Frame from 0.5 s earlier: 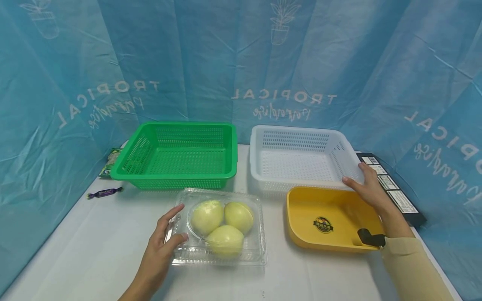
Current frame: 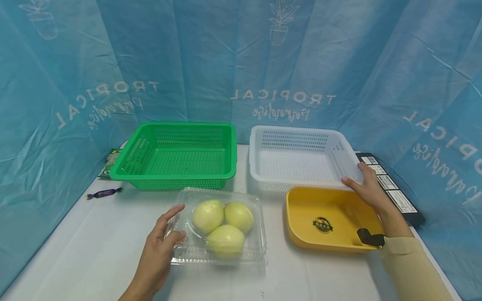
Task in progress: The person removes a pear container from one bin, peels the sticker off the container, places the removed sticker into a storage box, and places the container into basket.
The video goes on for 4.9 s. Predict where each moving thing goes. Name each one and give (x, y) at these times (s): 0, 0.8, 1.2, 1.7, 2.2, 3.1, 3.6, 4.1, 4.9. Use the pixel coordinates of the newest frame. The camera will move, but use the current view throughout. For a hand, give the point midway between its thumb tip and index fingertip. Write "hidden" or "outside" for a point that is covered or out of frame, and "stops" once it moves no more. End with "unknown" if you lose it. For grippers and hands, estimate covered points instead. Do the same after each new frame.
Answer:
clear plastic container of pears: (218, 227) (234, 205) (244, 187) (260, 171) (274, 155) (288, 147) (294, 150) (294, 154) (296, 159)
left hand: (180, 218) (187, 194) (199, 176) (217, 160) (232, 144) (255, 132) (265, 132) (269, 137) (273, 141)

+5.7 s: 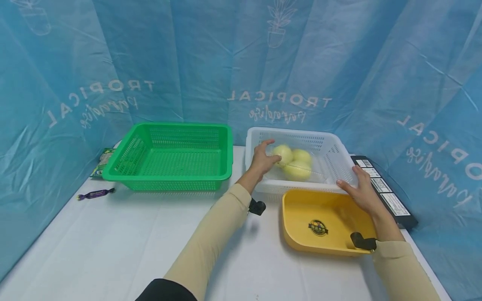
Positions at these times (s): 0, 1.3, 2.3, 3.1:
left hand: (271, 148) (273, 156) (270, 153) (258, 159)

